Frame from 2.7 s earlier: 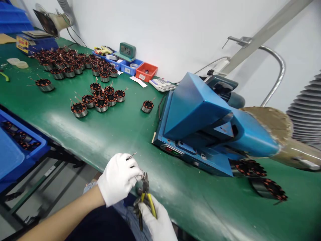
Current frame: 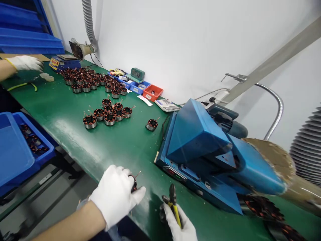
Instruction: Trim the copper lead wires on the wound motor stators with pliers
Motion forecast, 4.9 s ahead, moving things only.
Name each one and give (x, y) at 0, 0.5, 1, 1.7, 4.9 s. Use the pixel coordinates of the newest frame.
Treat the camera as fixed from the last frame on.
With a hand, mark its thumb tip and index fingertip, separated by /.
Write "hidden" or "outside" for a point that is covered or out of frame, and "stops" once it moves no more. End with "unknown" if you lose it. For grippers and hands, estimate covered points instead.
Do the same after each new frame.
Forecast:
yellow-handled cutting pliers: (173, 205) (168, 203) (158, 213) (156, 215) (170, 196)
copper-wound motor stator: (127, 185) (131, 192) (138, 196) (138, 195) (54, 86)
copper-wound motor stator: (90, 121) (90, 121) (90, 121) (90, 121) outside
left hand: (140, 187)/(132, 189) (137, 201)/(135, 191) (144, 199)/(144, 203) (143, 200)/(142, 204) outside/(164, 231)
right hand: (163, 201)/(161, 200) (158, 201)/(155, 206) (150, 219)/(149, 223) (149, 223)/(147, 225) outside

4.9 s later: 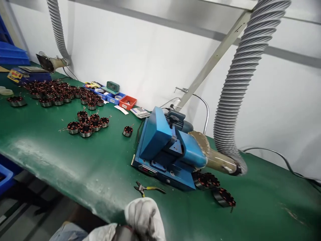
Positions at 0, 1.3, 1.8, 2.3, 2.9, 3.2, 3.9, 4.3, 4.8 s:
copper-wound motor stator: (125, 234) hidden (125, 235) (121, 233) (111, 195) (121, 208) (114, 208) (112, 207) (109, 201)

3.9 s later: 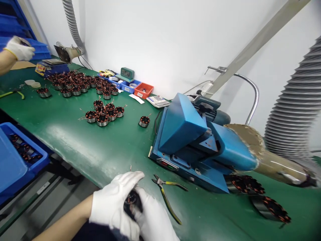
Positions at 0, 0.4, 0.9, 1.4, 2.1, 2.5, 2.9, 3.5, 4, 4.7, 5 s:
copper-wound motor stator: (132, 201) (130, 199) (127, 195) (132, 197) (132, 195) (133, 195) (132, 194) (132, 194) (132, 194) (126, 197) (128, 193)
left hand: (136, 239)/(142, 177) (127, 231)/(141, 172) outside/(146, 173) (146, 215)/(149, 180) (142, 196)/(141, 199) (141, 196)/(143, 202) (141, 197)/(143, 202) (141, 197)/(144, 203) (142, 197)/(144, 201) (139, 192)/(144, 186) (136, 197)/(137, 196)
right hand: (133, 202)/(128, 187) (132, 206)/(130, 210) (157, 196)/(160, 188) (156, 181)/(154, 189) (147, 203)/(145, 197) (151, 203)/(151, 196) unknown

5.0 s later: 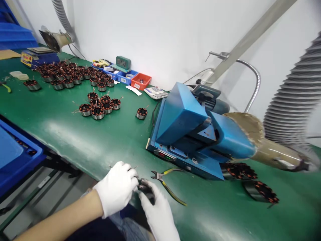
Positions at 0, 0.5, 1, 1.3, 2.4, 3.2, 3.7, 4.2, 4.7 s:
right hand: (140, 190)/(139, 181) (142, 189)/(141, 182) (138, 183)/(138, 186) (140, 186)/(140, 187) (136, 192)/(138, 195) (141, 187)/(142, 205) (159, 180)/(169, 170) (158, 183)/(167, 174) (139, 191)/(137, 186)

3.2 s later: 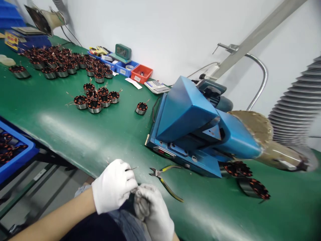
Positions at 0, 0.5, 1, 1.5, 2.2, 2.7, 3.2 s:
right hand: (139, 185)/(140, 203) (157, 177)/(167, 167) (157, 180)/(165, 171) (137, 188)/(135, 183) (144, 192)/(135, 182) (134, 194)/(133, 203) (135, 191)/(136, 206)

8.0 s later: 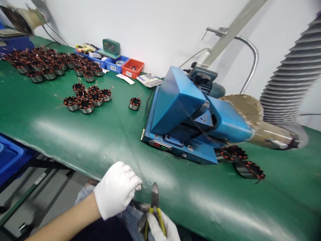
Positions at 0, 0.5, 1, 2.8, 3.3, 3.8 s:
yellow-handled cutting pliers: hidden hidden (140, 196) hidden hidden (169, 177)
copper-wound motor stator: (126, 183) (115, 178) (120, 179) (34, 115) (6, 96) (6, 96)
copper-wound motor stator: (71, 103) (71, 103) (71, 103) (71, 103) (67, 112) (128, 177)
left hand: (134, 182)/(139, 184) (127, 178)/(128, 170) (131, 181)/(132, 183) (53, 112)/(48, 105) (76, 109)/(72, 103) (128, 186)/(130, 181)

